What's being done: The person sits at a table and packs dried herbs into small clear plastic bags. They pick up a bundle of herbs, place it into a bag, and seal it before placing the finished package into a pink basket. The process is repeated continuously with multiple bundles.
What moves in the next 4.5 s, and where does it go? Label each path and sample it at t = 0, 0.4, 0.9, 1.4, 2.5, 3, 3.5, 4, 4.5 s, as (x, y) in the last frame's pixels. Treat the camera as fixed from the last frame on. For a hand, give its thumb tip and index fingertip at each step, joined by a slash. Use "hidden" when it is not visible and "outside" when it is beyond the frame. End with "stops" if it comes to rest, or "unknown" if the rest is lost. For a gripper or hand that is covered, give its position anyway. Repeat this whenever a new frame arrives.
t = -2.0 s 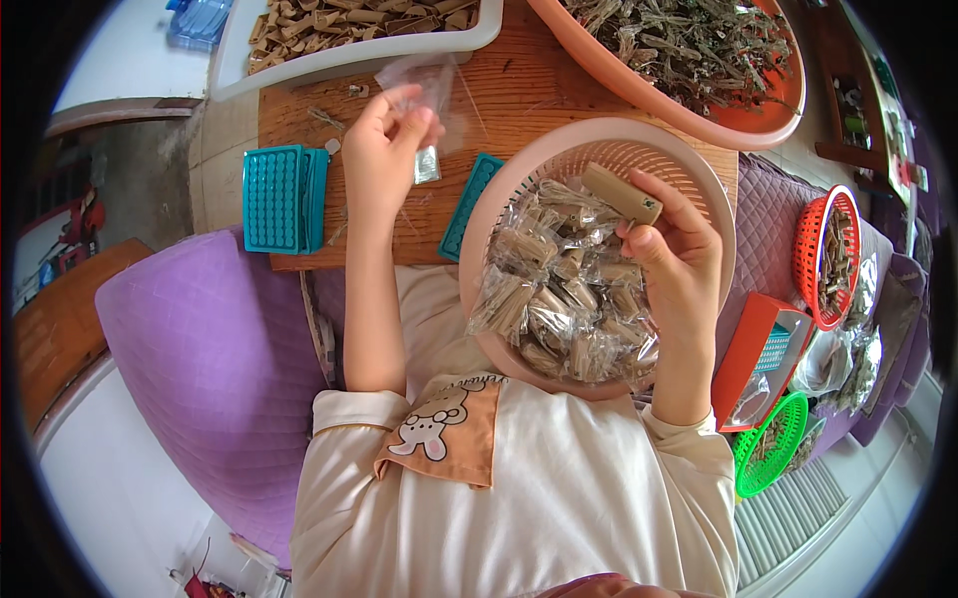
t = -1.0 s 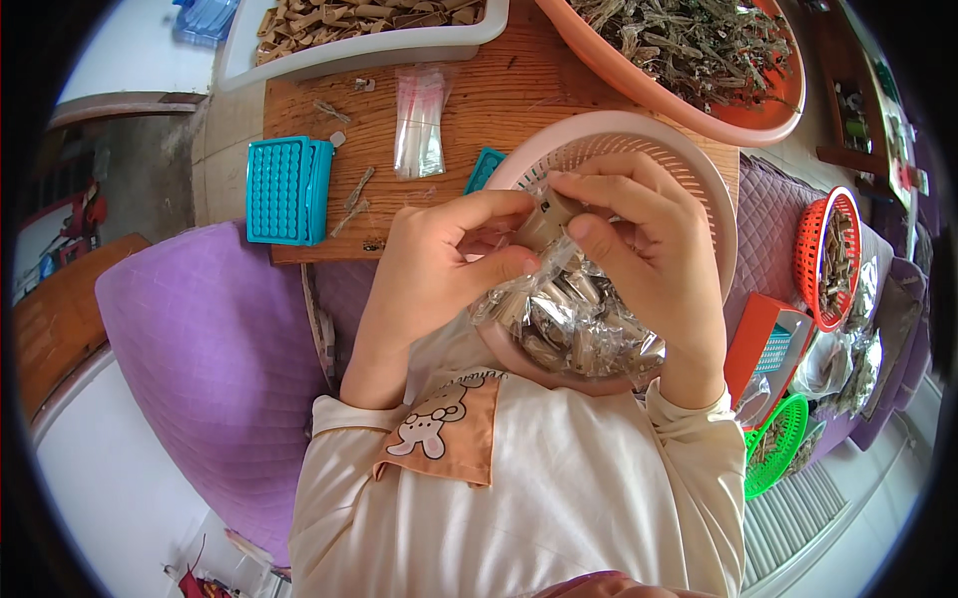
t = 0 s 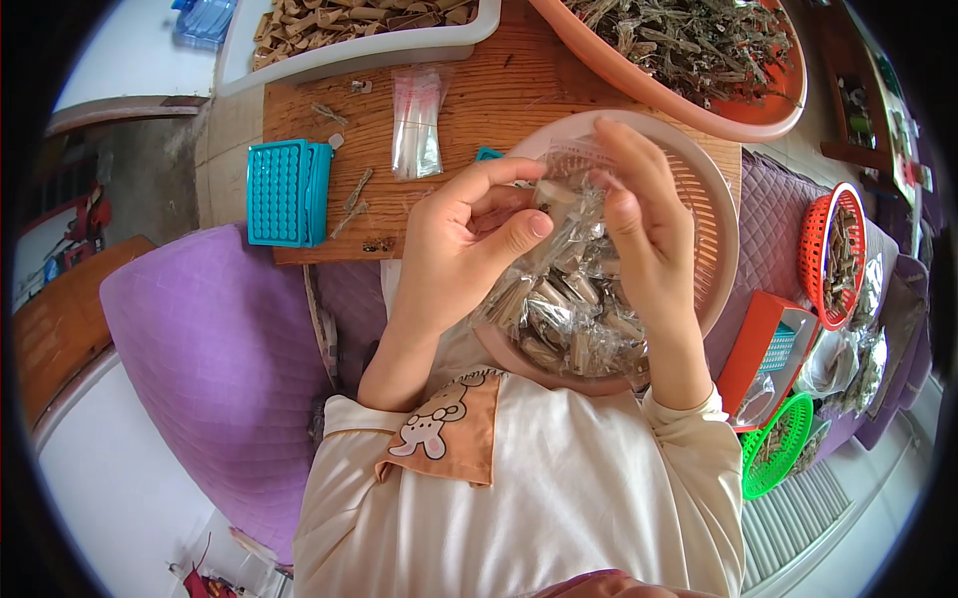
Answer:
tan bamboo-like tube with a dark emblem: (555, 205) (558, 217) (563, 249) hidden (565, 228) (568, 245) (583, 249) (573, 345) (572, 377)
small clear zip bag: (569, 202) (571, 201) (569, 240) (552, 252) (572, 231) (574, 245) (599, 249) (583, 336) (577, 375)
left hand: (552, 222)/(538, 172) (556, 236)/(532, 190) (536, 245)/(517, 197) (535, 199)/(545, 173) (536, 189)/(531, 194) (551, 207)/(580, 217) (581, 194)/(581, 189) (573, 343)/(577, 301) (536, 362)/(551, 322)
right hand: (602, 199)/(595, 141) (572, 213)/(548, 201) (587, 206)/(536, 192) (554, 231)/(549, 178) (618, 205)/(563, 164) (581, 226)/(562, 175) (651, 194)/(597, 157) (609, 229)/(605, 293) (556, 326)/(530, 315)

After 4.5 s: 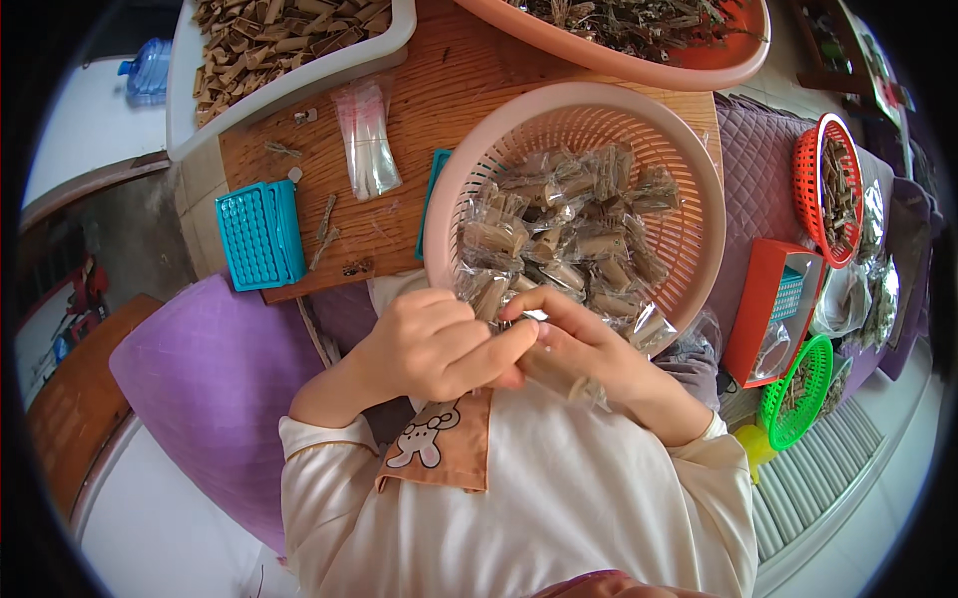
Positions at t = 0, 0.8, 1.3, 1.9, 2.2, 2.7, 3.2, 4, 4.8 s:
plain tan bamboo-like tube: hidden hidden (635, 188) (670, 175) (656, 175) (544, 171) (566, 191) (561, 247) (432, 237)
small bundle of dried herbs: hidden hidden hidden (583, 221) (545, 217) (574, 250) (633, 194) (617, 214) (528, 361)
left hand: (520, 367)/(526, 325) (396, 218)/(429, 249) (451, 197)/(483, 201) (581, 252)/(566, 237) (534, 227)/(534, 223) (562, 271)/(558, 249) (550, 244)/(540, 233) (536, 214)/(584, 241) (390, 249)/(433, 203)
right hand: (535, 326)/(507, 319) (594, 223)/(594, 211) (638, 214)/(630, 191) (685, 202)/(641, 163) (653, 197)/(629, 157) (583, 239)/(562, 190) (636, 219)/(612, 195) (689, 208)/(606, 210) (572, 325)/(571, 307)

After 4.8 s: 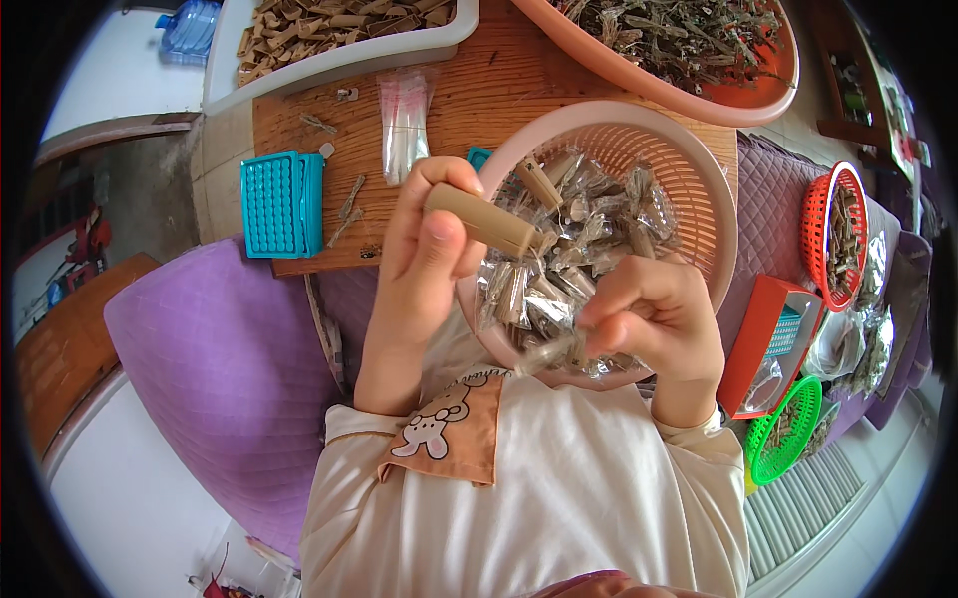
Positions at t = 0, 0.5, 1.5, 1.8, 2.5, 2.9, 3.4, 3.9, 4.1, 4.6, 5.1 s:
plain tan bamboo-like tube: (482, 220) (522, 241) (585, 208) (576, 214) (587, 220) (584, 281) (571, 228) (538, 244) (529, 240) (522, 256) (517, 269)
small bundle of dried herbs: (554, 351) (542, 184) (580, 184) (571, 190) (582, 187) (570, 252) (533, 212) (520, 216) (515, 203) (481, 210) (502, 236)
small clear zip bag: hidden hidden hidden (402, 91) (440, 147) (491, 232) (509, 273) (504, 276) (504, 271) (486, 254) (514, 235)
stack of clear zip bags with red strips: (404, 126) (404, 126) (405, 127) (394, 115) (374, 134) stops
left hand: (446, 222)/(483, 190) (479, 250)/(518, 215) (389, 107)/(383, 115) (381, 98)/(379, 98) (452, 183)/(447, 165) (501, 250)/(485, 201) (520, 288)/(520, 224) (527, 288)/(511, 228) (522, 278)/(506, 222) (528, 230)/(515, 193) (534, 228)/(531, 193)
right hand: (601, 319)/(598, 305) (583, 204)/(560, 179) (615, 198)/(594, 176) (606, 199)/(583, 181) (627, 206)/(607, 177) (626, 250)/(616, 221) (579, 202)/(578, 165) (554, 213)/(534, 182) (540, 207)/(523, 174) (524, 274)/(510, 204) (524, 256)/(535, 223)

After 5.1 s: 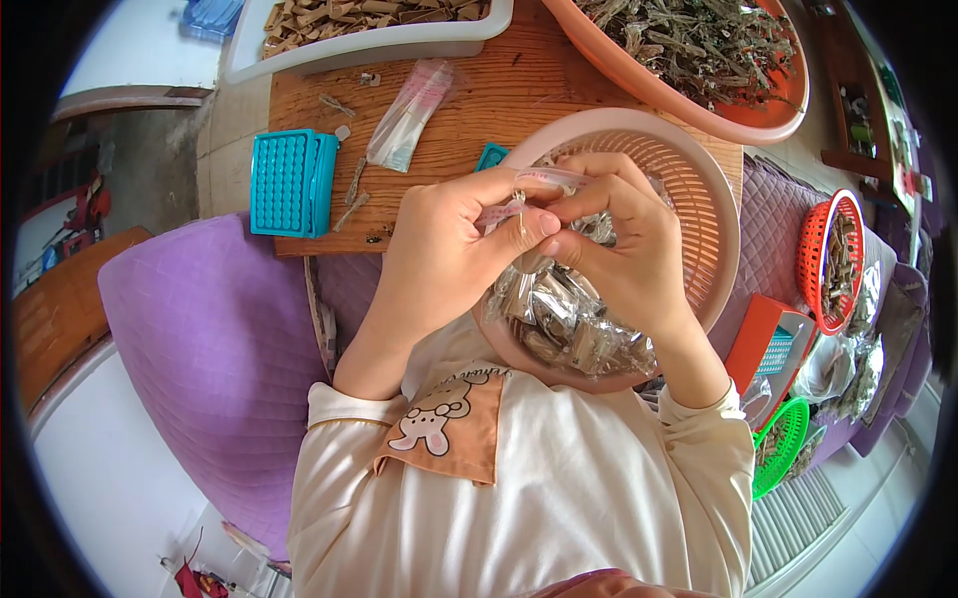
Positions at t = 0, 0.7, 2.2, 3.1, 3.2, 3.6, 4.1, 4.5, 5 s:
plain tan bamboo-like tube: (531, 257) (572, 229) (567, 231) (539, 226) (536, 226) (606, 267) (646, 301) (706, 282) hidden
small bundle of dried herbs: (519, 224) (557, 199) (556, 210) hidden hidden hidden (618, 310) hidden hidden
small clear zip bag: (531, 224) (565, 206) (556, 220) (549, 227) (539, 229) (584, 257) (634, 300) (702, 282) hidden
left hand: (552, 218)/(551, 186) (526, 226)/(496, 165) (503, 230)/(525, 194) (516, 152)/(527, 132) (437, 95)/(444, 85) (568, 237)/(546, 223) (564, 254)/(571, 251) (93, 101)/(119, 86) (303, 118)/(305, 85)
right hand: (539, 245)/(553, 214) (560, 245)/(580, 151) (573, 198)/(550, 162) (569, 228)/(556, 206) (583, 241)/(572, 220) (630, 244)/(590, 223) (667, 232)/(658, 257) (739, 248)/(727, 269) (556, 213)/(576, 182)

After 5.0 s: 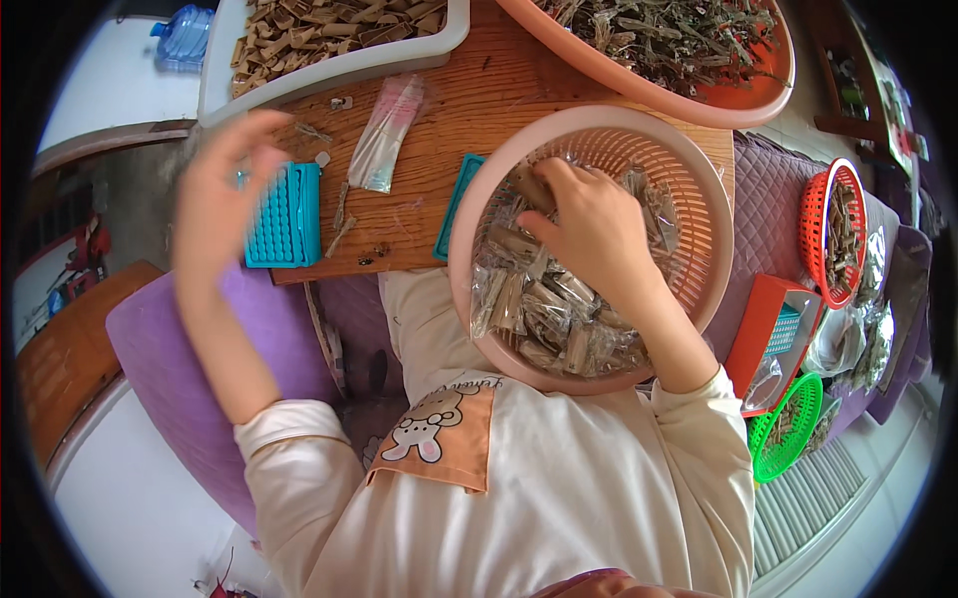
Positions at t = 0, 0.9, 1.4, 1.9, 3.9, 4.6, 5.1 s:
tan bamboo-like tube with a small dark mark: (534, 190) (549, 209) (561, 210) (554, 210) hidden (578, 210) (578, 210)
stack of clear zip bags with red strips: (386, 133) (386, 133) (387, 142) (394, 134) (476, 159) (488, 58) (484, 92)
small clear zip bag: hidden hidden hidden hidden hidden (396, 124) (391, 165)
left hand: (266, 166)/(263, 132) (510, 218)/(471, 177) (365, 114)/(362, 123) (371, 103)/(364, 117) (452, 174)/(433, 152) (351, 155)/(350, 154) (364, 166)/(363, 159)
right hand: (536, 220)/(552, 186) (560, 228)/(550, 184) (573, 227)/(561, 188) (567, 226)/(553, 189) (494, 126)/(490, 125) (559, 27)/(558, 29) (540, 46)/(527, 44)

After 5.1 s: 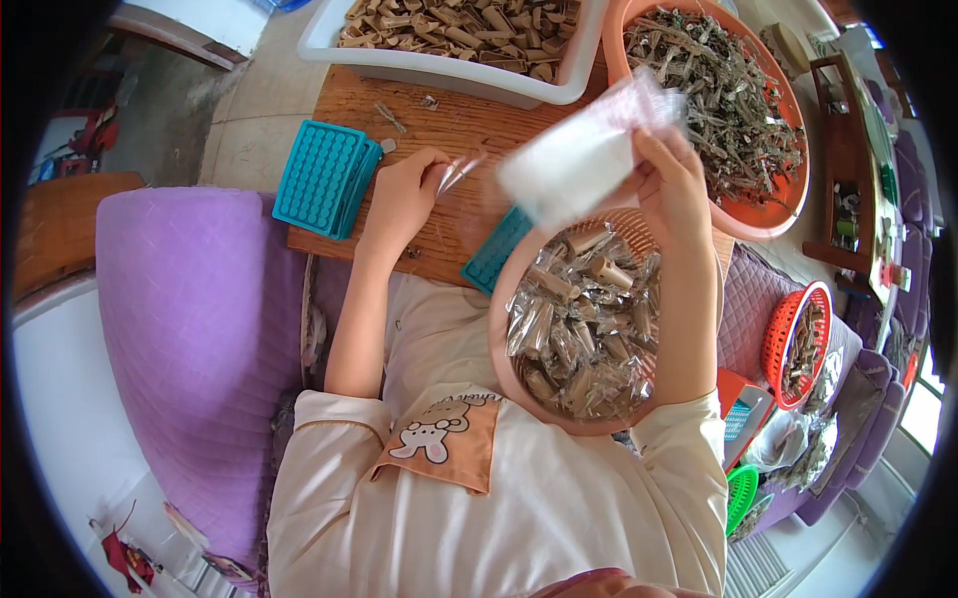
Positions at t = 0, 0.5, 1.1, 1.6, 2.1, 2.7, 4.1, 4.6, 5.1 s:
stack of clear zip bags with red strips: (587, 154) (632, 268) (717, 218) (625, 224) (564, 225) (578, 206) (557, 239) (581, 209) (557, 233)
small clear zip bag: (464, 176) (559, 197) (633, 202) (567, 200) hidden hidden hidden hidden hidden
left hand: (444, 166)/(444, 160) (506, 235)/(518, 216) (413, 166)/(417, 148) (545, 209)/(551, 186) (551, 211)/(541, 166) (561, 188)/(546, 147) (542, 258)/(543, 207) (561, 246)/(539, 123) (556, 276)/(509, 160)
right hand: (643, 138)/(631, 132) (606, 205)/(581, 182) (690, 166)/(664, 142) (620, 169)/(604, 164) (605, 190)/(601, 185) (610, 183)/(602, 181) (608, 263)/(594, 197) (612, 225)/(623, 199) (586, 255)/(596, 225)

